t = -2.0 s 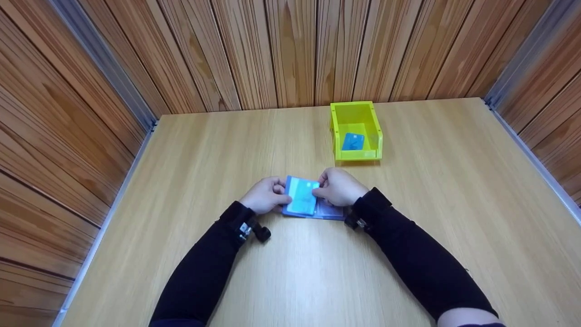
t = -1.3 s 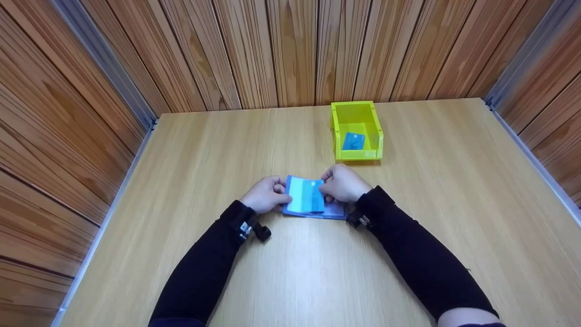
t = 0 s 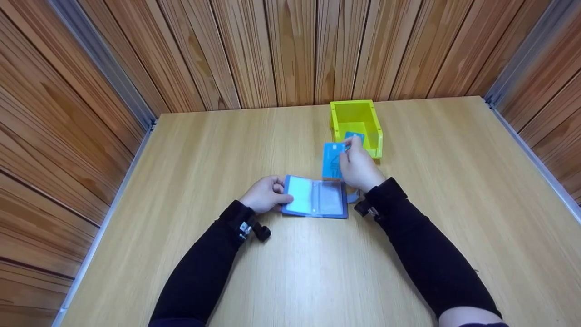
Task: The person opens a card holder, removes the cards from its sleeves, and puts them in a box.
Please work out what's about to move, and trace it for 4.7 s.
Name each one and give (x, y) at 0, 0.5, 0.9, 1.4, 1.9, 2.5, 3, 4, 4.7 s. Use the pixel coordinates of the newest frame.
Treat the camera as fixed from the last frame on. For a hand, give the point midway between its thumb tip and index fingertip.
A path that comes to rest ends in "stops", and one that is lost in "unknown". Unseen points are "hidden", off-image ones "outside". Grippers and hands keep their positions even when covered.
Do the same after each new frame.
teal card with chip: (334, 161) (355, 137) (365, 134) (362, 135) (360, 138) (346, 138) stops
right hand: (347, 147) (371, 133) (376, 135) (371, 140) (369, 140) (343, 146) (318, 194) (323, 195) (326, 196)

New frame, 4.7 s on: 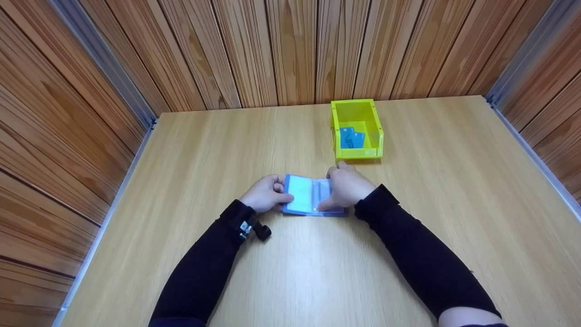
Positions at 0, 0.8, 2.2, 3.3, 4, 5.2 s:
dark blue card: hidden (323, 196) (302, 194) stops
right hand: (326, 195) (326, 182) (307, 196) (306, 202) (313, 186) (320, 190)

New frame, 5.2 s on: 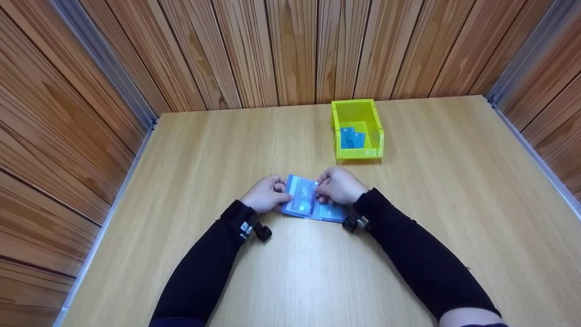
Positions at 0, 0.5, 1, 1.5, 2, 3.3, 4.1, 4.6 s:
dark blue card: (305, 196) (313, 195) (325, 191) (336, 160) (360, 138) (364, 132) (364, 132) (348, 138)
right hand: (320, 190) (326, 185) (332, 177) (352, 145) (374, 131) (372, 138) stops

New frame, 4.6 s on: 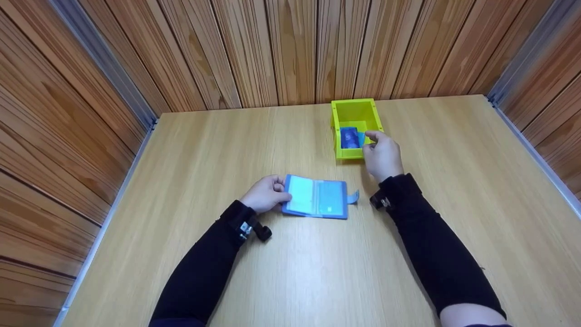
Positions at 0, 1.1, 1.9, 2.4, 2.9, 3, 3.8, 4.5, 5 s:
teal card with black stripe: (330, 198) (330, 198) (330, 198) (327, 195) (316, 191) (310, 192) (301, 195) stops
right hand: (371, 139) (330, 180) (331, 196) (329, 184) (316, 180) (313, 186) (308, 203) (314, 183) (316, 187)

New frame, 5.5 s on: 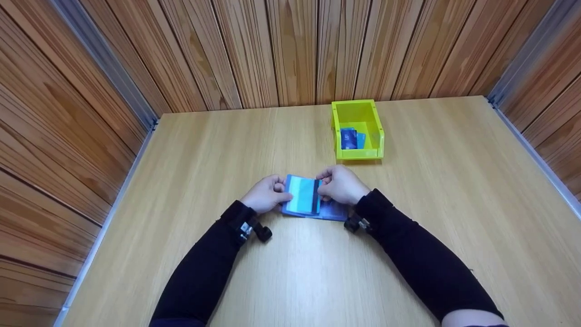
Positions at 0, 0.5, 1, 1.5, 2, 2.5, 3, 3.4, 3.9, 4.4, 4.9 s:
teal card with black stripe: (310, 196) (324, 187) (329, 172) (348, 142) (363, 132) (364, 131) (363, 135) (360, 137) (350, 137) stops
right hand: (323, 187) (332, 173) (340, 157) (355, 141) (369, 135) (370, 135) (369, 137) (368, 139) (363, 142) (356, 139) (328, 178)

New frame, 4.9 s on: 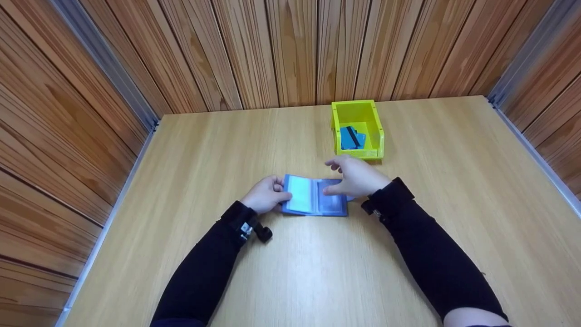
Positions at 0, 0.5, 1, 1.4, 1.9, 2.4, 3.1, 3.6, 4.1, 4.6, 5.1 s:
right hand: (328, 179) (329, 195) (330, 195) (328, 193) (328, 184) (312, 184) (308, 209) (309, 210) (311, 189) (315, 182) (313, 182)

